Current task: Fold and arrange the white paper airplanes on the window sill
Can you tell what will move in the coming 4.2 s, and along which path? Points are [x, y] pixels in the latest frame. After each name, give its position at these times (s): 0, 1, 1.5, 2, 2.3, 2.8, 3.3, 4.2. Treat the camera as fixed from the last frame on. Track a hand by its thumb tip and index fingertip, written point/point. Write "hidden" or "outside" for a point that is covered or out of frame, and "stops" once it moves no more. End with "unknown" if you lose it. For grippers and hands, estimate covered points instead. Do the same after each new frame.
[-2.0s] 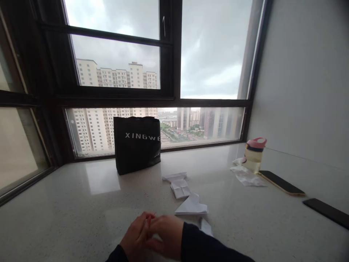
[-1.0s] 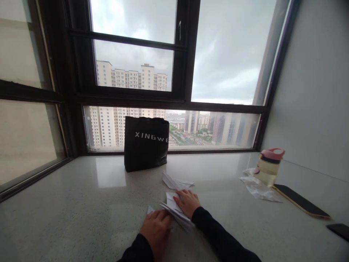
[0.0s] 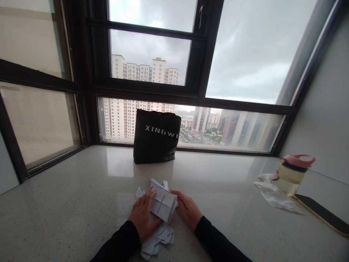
large white paper airplane: [155, 239] [147, 212] [157, 205] [163, 199] [164, 215] [164, 204] [161, 227] [164, 242]
bunch of small folded paper planes: [155, 211] [157, 220] [158, 201] [160, 201] [163, 201] [156, 202] [162, 200] [158, 203]
left hand: [160, 221]/[157, 193] [128, 183]/[130, 174] [142, 188]/[149, 186] [140, 189]/[140, 181] [157, 207]/[157, 193] [143, 201]/[147, 182] [151, 208]/[152, 192] [144, 198]/[148, 183]
right hand: [178, 199]/[170, 194] [169, 231]/[157, 209] [168, 212]/[162, 203] [182, 191]/[188, 179] [169, 208]/[171, 190] [176, 210]/[171, 187] [168, 210]/[172, 190] [187, 195]/[177, 192]

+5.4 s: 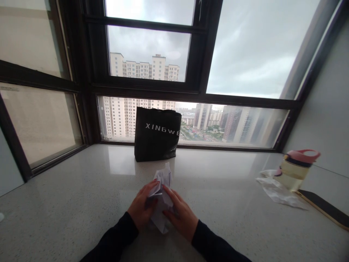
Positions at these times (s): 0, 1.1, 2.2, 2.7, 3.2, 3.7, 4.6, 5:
large white paper airplane: hidden [116, 216] [93, 224] [84, 226] stops
bunch of small folded paper planes: [161, 198] [145, 194] [124, 191] [121, 192] stops
left hand: [152, 204]/[159, 184] [157, 200]/[155, 207] [155, 203]/[157, 191] [159, 207]/[161, 192] [165, 219]/[167, 202] stops
right hand: [165, 214]/[163, 187] [170, 206]/[165, 199] [177, 207]/[167, 201] [175, 208]/[166, 196] [170, 213]/[164, 198] stops

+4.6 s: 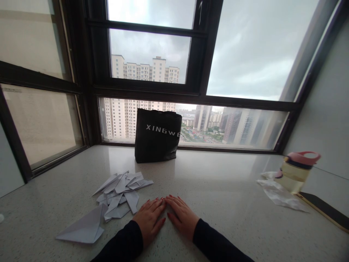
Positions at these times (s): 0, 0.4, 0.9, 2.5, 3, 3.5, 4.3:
large white paper airplane: [84, 228] [84, 228] [84, 228] hidden [123, 217] [114, 209] [114, 209]
bunch of small folded paper planes: [121, 194] [121, 194] [121, 194] [156, 202] [153, 203] [144, 200] [144, 200]
square folded white paper: hidden hidden hidden hidden [166, 201] [174, 186] [167, 205]
right hand: [170, 216]/[164, 201] [170, 216]/[164, 202] [170, 215]/[164, 201] [171, 204]/[170, 196] [168, 212]/[170, 191] [181, 190]/[180, 189] [172, 203]/[170, 200]

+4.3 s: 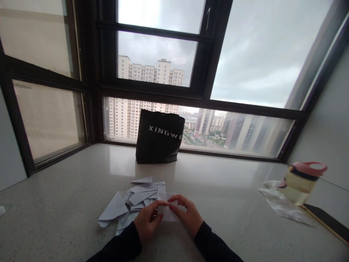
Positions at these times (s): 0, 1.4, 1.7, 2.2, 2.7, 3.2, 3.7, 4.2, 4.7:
square folded white paper: [167, 208] [153, 189] [148, 188] [148, 187] [154, 200] [159, 203] [159, 201] [159, 201] [166, 204]
square folded white paper: [157, 209] [157, 209] [157, 209] [170, 189] [166, 206] [161, 199] [161, 198] [161, 198] [166, 204]
left hand: [166, 216]/[170, 206] [149, 198]/[151, 188] [146, 196]/[147, 186] [148, 197]/[147, 184] [155, 210]/[159, 194] [156, 217]/[154, 188] [158, 198]/[153, 184] [156, 198]/[155, 186] [157, 204]/[164, 197]
right hand: [172, 206]/[169, 203] [166, 213]/[161, 209] [166, 213]/[161, 202] [180, 196]/[176, 195] [174, 200]/[174, 208] [169, 206]/[167, 211] [169, 206]/[167, 212] [170, 205]/[167, 211] [172, 200]/[171, 190]

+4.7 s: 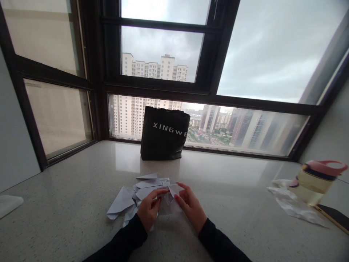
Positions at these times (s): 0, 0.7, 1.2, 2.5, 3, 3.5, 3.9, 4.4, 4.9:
square folded white paper: [171, 200] [181, 190] [183, 190] hidden [173, 197] [170, 203] stops
square folded white paper: [171, 200] [181, 190] [183, 190] hidden [173, 197] [170, 203] stops
left hand: [162, 200]/[169, 193] [151, 196]/[156, 183] [149, 194]/[148, 187] [164, 213]/[168, 202] [161, 193]/[157, 178] [162, 194]/[165, 190] [166, 200]/[168, 193] [159, 191]/[161, 186] [164, 194]/[167, 199]
right hand: [177, 197]/[176, 186] [183, 190]/[180, 188] [186, 188]/[184, 187] unknown

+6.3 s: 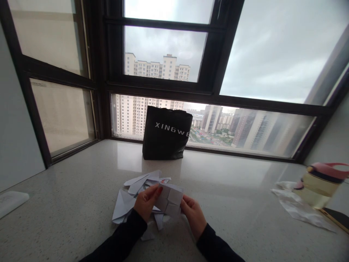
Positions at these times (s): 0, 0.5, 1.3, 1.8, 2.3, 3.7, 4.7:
square folded white paper: [170, 200] [167, 202] [173, 199] [183, 194] [167, 202] [170, 199] [169, 205]
left hand: [162, 190]/[165, 183] [159, 187]/[161, 181] [164, 191]/[167, 194] [159, 187]/[163, 186] [158, 187]/[159, 181] [169, 205]/[169, 191] [169, 196]/[177, 199]
right hand: [179, 198]/[170, 201] [181, 196]/[166, 199] [180, 195]/[178, 200] [188, 191]/[184, 193] [180, 197]/[166, 202] [173, 205]/[170, 198] [169, 209]/[164, 208]

